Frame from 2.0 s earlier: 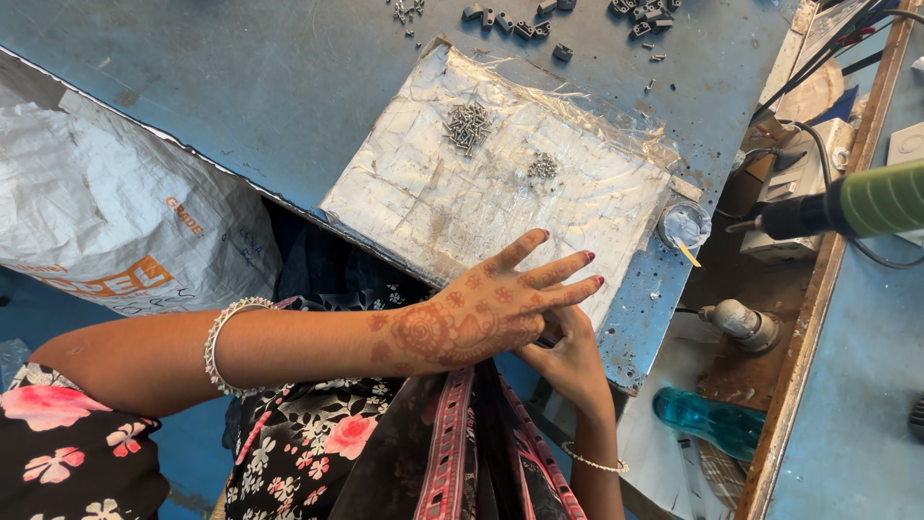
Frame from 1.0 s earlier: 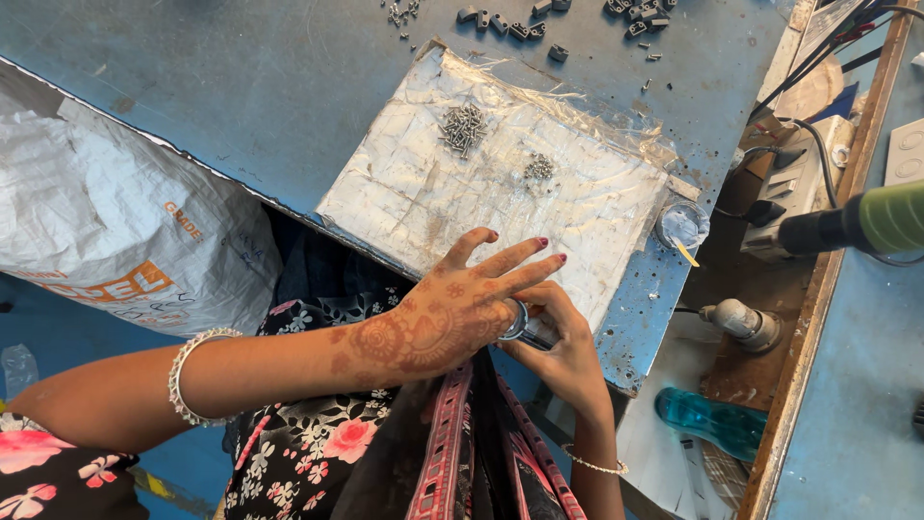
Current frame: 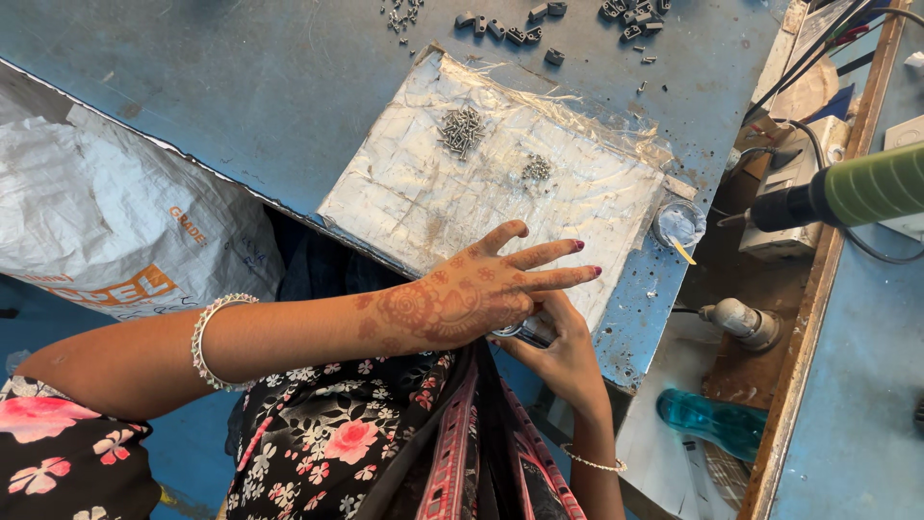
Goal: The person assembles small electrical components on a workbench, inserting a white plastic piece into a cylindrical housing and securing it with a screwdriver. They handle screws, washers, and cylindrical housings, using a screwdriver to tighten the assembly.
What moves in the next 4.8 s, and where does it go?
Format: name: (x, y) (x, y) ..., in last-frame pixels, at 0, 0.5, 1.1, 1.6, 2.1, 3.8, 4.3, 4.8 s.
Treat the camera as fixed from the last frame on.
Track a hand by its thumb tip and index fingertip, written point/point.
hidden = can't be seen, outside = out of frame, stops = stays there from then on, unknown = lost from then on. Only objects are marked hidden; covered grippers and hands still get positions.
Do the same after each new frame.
black cylindrical housing with silver rim and white insert: (528, 329) (527, 331) (531, 329) (517, 324) (518, 323) hidden hidden (521, 291)
left hand: (511, 326)/(510, 316) (502, 327)/(501, 322) (514, 330)/(512, 320) (473, 356)/(500, 320) (484, 344)/(506, 314) unknown

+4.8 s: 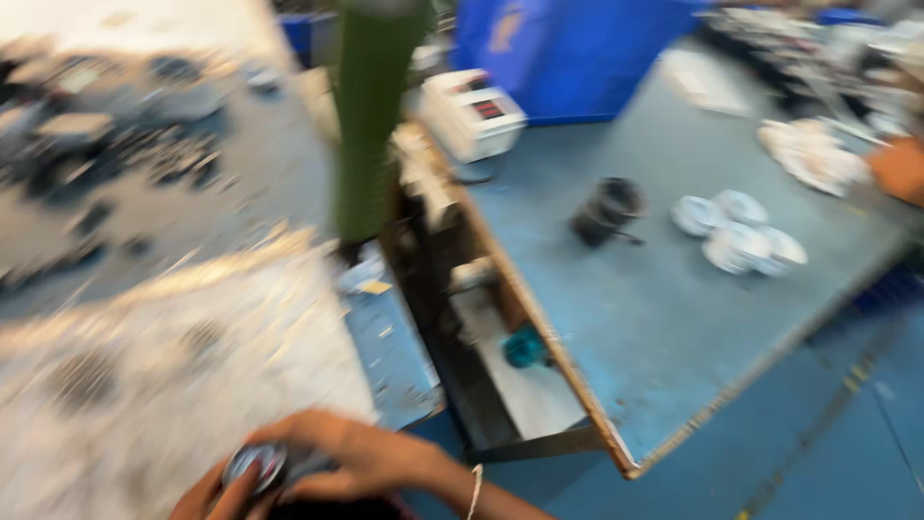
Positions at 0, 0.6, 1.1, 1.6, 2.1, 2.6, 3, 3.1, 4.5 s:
black cylindrical housing with silver rim and white insert: (267, 467) (266, 497) (297, 485) stops
left hand: (245, 490)/(233, 460) outside/(232, 501) outside/(252, 495) outside/(252, 511) outside/(258, 503) outside/(250, 503) outside/(253, 509) outside/(255, 503) (260, 511)/(260, 484)
right hand: (290, 499)/(257, 439) outside/(254, 463) (293, 515)/(270, 461) outside/(266, 466) outside/(266, 463) outside/(266, 466) outside/(270, 468) outside/(271, 466) (295, 517)/(275, 461)

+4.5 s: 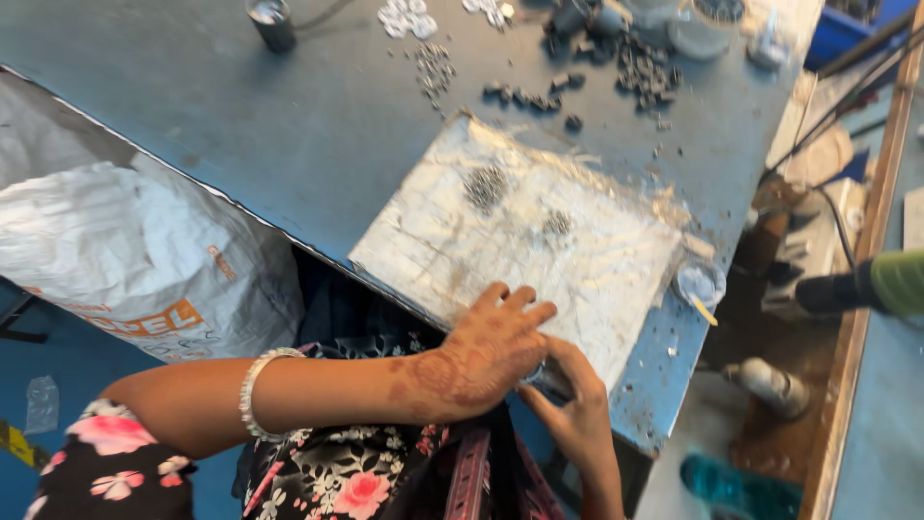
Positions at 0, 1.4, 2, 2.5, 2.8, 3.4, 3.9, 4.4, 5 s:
left hand: (524, 367)/(533, 349) (524, 371)/(527, 350) (518, 368)/(523, 342) (501, 386)/(519, 349) (502, 394)/(517, 354) (496, 386)/(500, 353) (498, 393)/(519, 350) (504, 398)/(506, 348) (504, 395)/(516, 346)

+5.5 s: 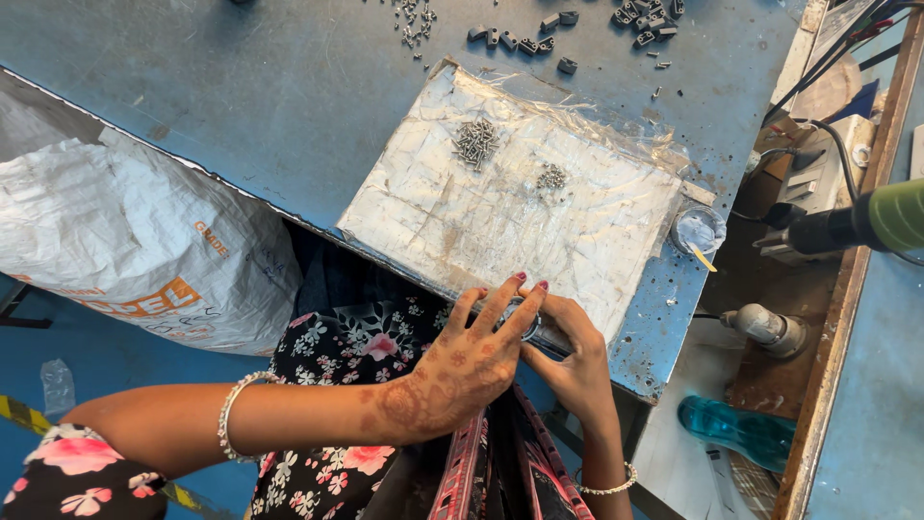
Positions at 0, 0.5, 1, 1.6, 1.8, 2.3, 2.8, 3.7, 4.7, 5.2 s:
black cylindrical housing with silver rim and white insert: (536, 326) (532, 324) (533, 324) (525, 326) (553, 365) (563, 400) (545, 361) (535, 333) stops
left hand: (502, 364)/(507, 323) (518, 370)/(507, 317) (516, 363)/(506, 311) (525, 364)/(525, 321) (540, 408)/(545, 361) (544, 446)/(558, 400) (530, 402)/(540, 359) (517, 362)/(525, 318) (510, 366)/(508, 336) (523, 341)/(521, 319)
right hand: (519, 347)/(533, 298) (517, 347)/(527, 295) (516, 347)/(526, 295) (546, 362)/(553, 332) (538, 394)/(529, 379) (550, 409)/(549, 392) (530, 399)/(518, 391) (524, 361)/(536, 305) stops

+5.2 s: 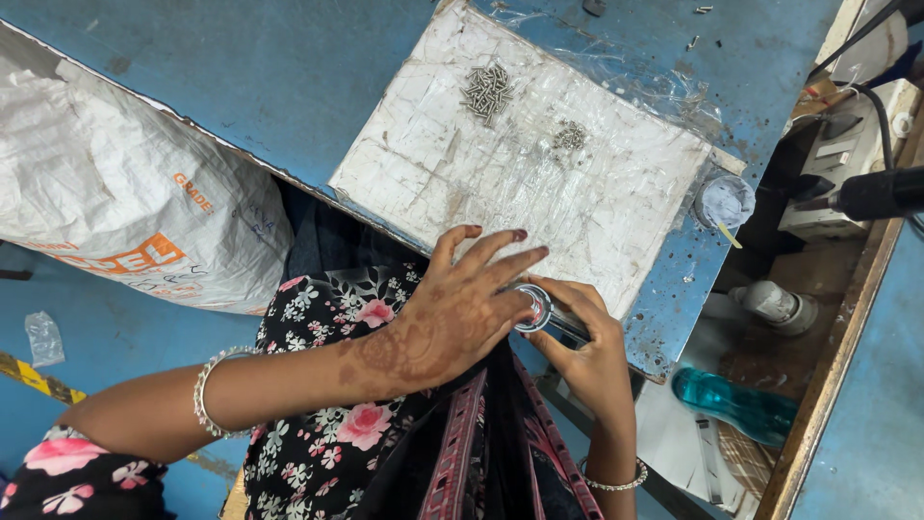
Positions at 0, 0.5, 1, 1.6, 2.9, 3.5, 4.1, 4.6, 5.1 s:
black cylindrical housing with silver rim and white insert: (539, 312) (564, 319) (560, 317) (558, 315) (535, 310) (538, 311) (538, 314) (535, 322) (548, 320)
left hand: (527, 321)/(525, 297) (517, 318)/(526, 295) (523, 318)/(532, 296) (520, 324)/(533, 301) (509, 321)/(522, 303) (503, 327)/(527, 300) (502, 331)/(530, 298) (517, 320)/(528, 306) (516, 325)/(522, 315)
right hand: (526, 337)/(539, 282) (529, 327)/(541, 284) (526, 334)/(541, 285) (527, 336)/(540, 286) (552, 313)/(546, 286) (544, 310)/(543, 286) (522, 341)/(536, 285) (516, 351)/(535, 295) (516, 343)/(534, 298)

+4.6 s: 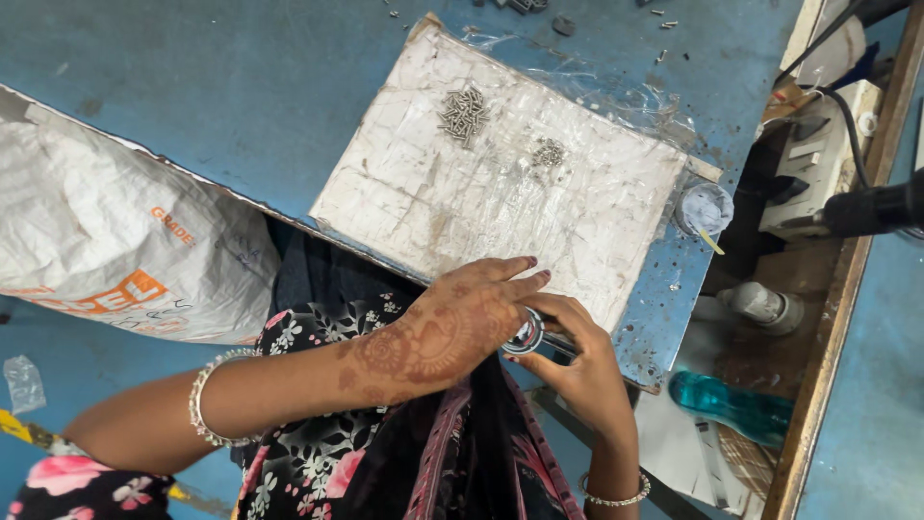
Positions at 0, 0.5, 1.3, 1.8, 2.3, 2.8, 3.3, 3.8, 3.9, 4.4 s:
left hand: (512, 330)/(523, 315) (511, 335)/(517, 325) (516, 314)/(529, 292) (529, 358)/(538, 283) (532, 357)/(540, 293) stops
right hand: (513, 360)/(528, 304) (512, 352)/(528, 306) (516, 343)/(527, 289) (525, 348)/(540, 290) (539, 331)/(537, 311) (523, 332)/(533, 310) stops

